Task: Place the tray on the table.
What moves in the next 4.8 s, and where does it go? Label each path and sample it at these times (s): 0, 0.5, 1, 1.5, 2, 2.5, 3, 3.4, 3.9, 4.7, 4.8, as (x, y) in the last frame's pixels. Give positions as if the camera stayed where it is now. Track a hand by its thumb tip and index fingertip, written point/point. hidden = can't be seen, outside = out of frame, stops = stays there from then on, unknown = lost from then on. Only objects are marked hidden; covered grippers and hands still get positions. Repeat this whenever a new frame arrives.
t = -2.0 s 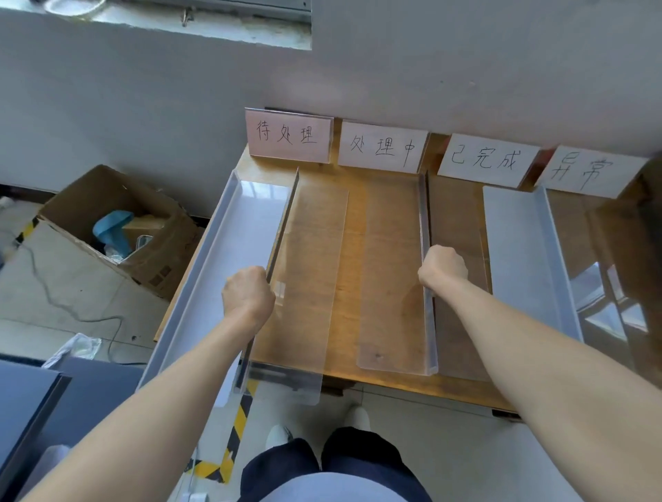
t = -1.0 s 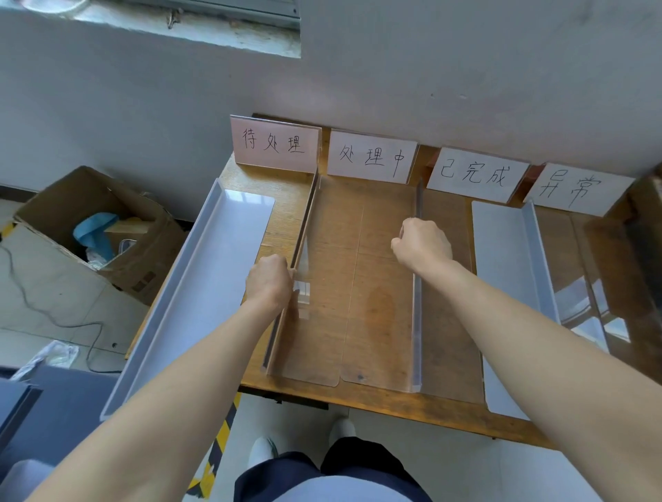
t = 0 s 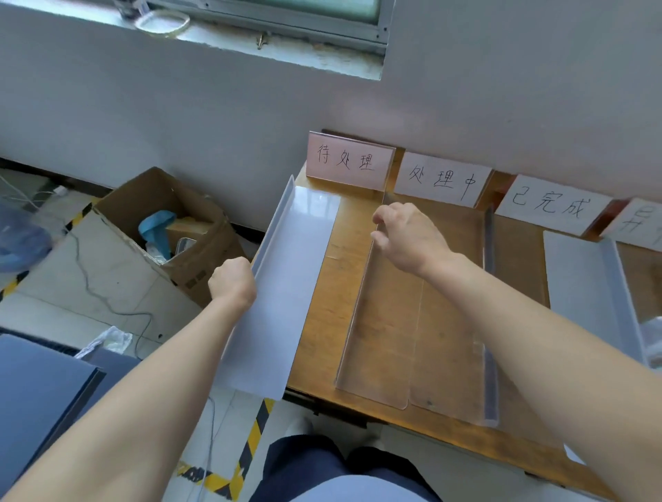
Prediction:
clear plastic tray with dark strip: (387, 300) (387, 300) (387, 300) (387, 300) (387, 300) (387, 300) (387, 296) (388, 289) (385, 282) stops
clear plastic tray: (453, 316) (453, 316) (453, 316) (453, 316) (453, 316) (453, 316) (453, 307) (451, 306) (444, 304) stops
white plastic tray: (277, 285) (278, 263) (282, 260) (283, 255) stops
left hand: (234, 281)/(245, 282) (232, 254)/(243, 256) (248, 238)/(252, 240) (337, 157)/(344, 136) (458, 136)/(471, 109) (444, 242)/(438, 226) (360, 282)/(361, 269) (361, 272)/(364, 264) (447, 244)/(443, 226) (493, 299)/(490, 282) (494, 301)/(492, 283)
right hand: (373, 226)/(375, 216) (361, 210)/(366, 202) (373, 205)/(381, 197) (419, 166)/(433, 150) (545, 167)/(565, 142) (533, 273)/(541, 257) (491, 316)/(508, 278) (497, 324)/(499, 283) (592, 295)/(582, 284) (651, 349)/(637, 342) (651, 349)/(637, 343)

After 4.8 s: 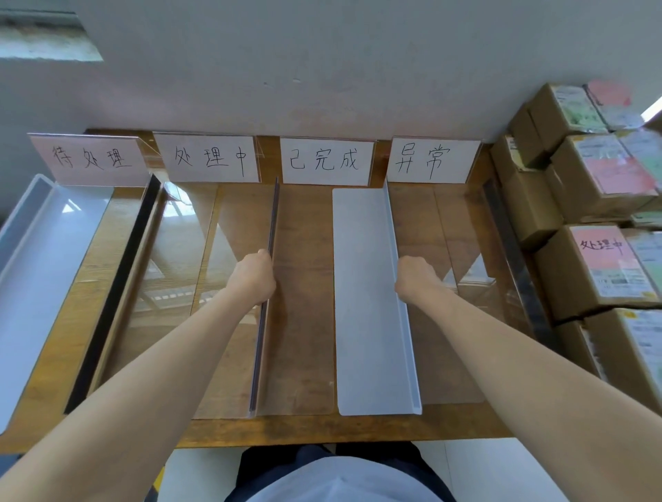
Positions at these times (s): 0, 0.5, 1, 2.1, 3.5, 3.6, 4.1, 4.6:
clear plastic tray: (232, 295) (232, 295) (232, 295) (232, 295) (232, 295) (232, 295) (247, 296) (248, 300)
white sign reading 已完成: (326, 161) (326, 161) (326, 161) (328, 156) (338, 155) stops
left hand: (257, 280)/(262, 260) (294, 237)/(285, 220) (400, 236)/(387, 216) (357, 145)/(357, 127) (247, 165)/(245, 152) (217, 182)/(215, 170) (120, 245)/(122, 233) (129, 242)/(131, 231)
right hand: (408, 280)/(403, 277) (427, 228)/(428, 226) (476, 191)/(468, 184) (445, 140)/(438, 125) (345, 151)/(340, 143) (314, 169)/(314, 161) (278, 231)/(278, 223) (270, 233)/(269, 229)

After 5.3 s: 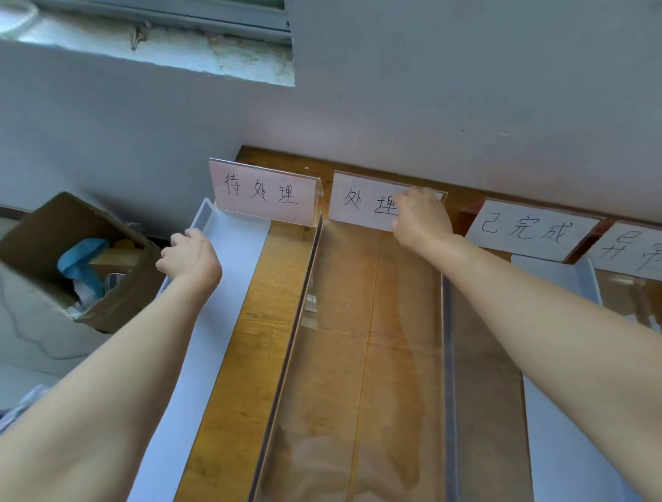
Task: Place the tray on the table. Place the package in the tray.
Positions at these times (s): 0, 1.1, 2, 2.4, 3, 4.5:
clear plastic tray with dark strip: (333, 357) (333, 357) (333, 357) (333, 357) (317, 351) (326, 303)
clear plastic tray: (405, 367) (405, 367) (405, 367) (405, 367) (394, 369) outside
white plastic tray: (202, 336) (214, 285) stops
left hand: (199, 261)/(184, 235) (275, 164)/(270, 159) (298, 154)/(295, 142) (367, 185)/(366, 163) (313, 335)/(311, 310) unknown
right hand: (404, 217)/(400, 203) (412, 195)/(395, 181) (426, 166)/(424, 149) (495, 212)/(489, 197) (450, 357)/(455, 334) unknown

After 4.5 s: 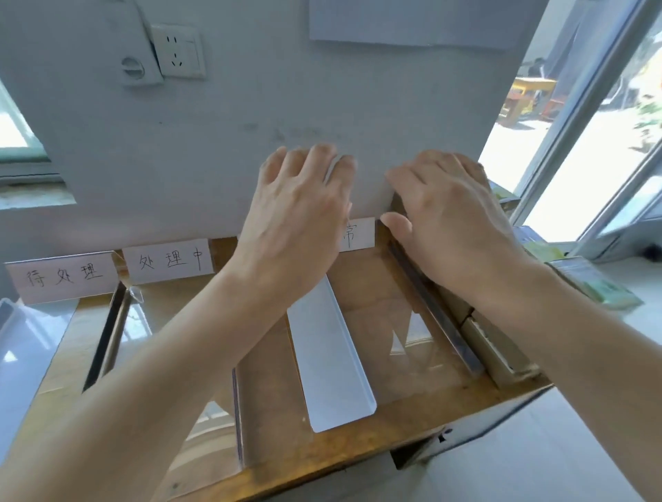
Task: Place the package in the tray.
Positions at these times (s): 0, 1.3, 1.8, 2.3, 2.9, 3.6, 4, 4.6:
narrow cardboard package with green note: hidden (577, 336) (566, 331) (556, 334) (580, 338) (544, 310) (423, 302) (256, 296)
wide cardboard package with green note: (592, 284) (592, 284) (598, 296) (600, 295) (609, 289) (571, 250) (463, 250) (311, 239)
left hand: (333, 203)/(337, 165) (580, 304)/(559, 283) (563, 344)/(519, 321) (564, 353)/(514, 345) (566, 360)/(546, 348) (537, 338)/(490, 319) (415, 332)/(385, 312) (257, 332)/(228, 314)
right hand: (400, 215)/(404, 193) outside (625, 306)/(615, 305) (627, 299)/(608, 299) (642, 291)/(636, 296) (606, 256)/(595, 258) (492, 254)/(485, 256) (339, 240)/(333, 243)

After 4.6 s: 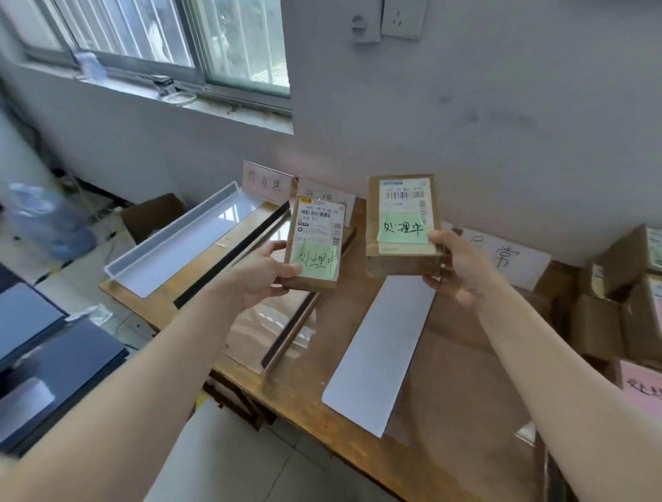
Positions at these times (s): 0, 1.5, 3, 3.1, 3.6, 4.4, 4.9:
narrow cardboard package with green note: (316, 243) (290, 214) stops
wide cardboard package with green note: (403, 224) (323, 225) stops
left hand: (301, 273)/(296, 247) (270, 217)/(275, 215) (642, 304)/outside outside outside outside outside
right hand: (427, 237)/(424, 238) (324, 228)/(337, 228) outside outside outside outside outside

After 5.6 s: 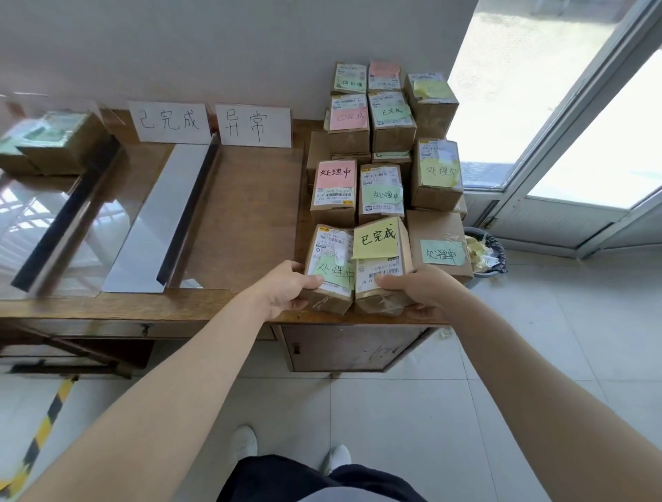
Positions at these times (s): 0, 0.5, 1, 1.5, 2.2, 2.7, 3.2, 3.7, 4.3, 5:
small cardboard package with green note: (330, 267) (263, 194) (128, 139) outside outside outside outside outside outside hidden
cardboard package with yellow note: (382, 263) (333, 176) (224, 126) (136, 141) (139, 155) (120, 145) stops
left hand: (324, 279)/(312, 270) (247, 224)/(238, 206) (96, 172)/(94, 151) outside outside outside outside outside outside (304, 166)/(298, 149)
right hand: (373, 278)/(390, 288) (326, 209)/(337, 204) (190, 156)/(207, 148) (87, 146)/(113, 149) (104, 146)/(123, 151) (57, 111)/(70, 110) outside outside (73, 8)/outside (377, 176)/(396, 168)

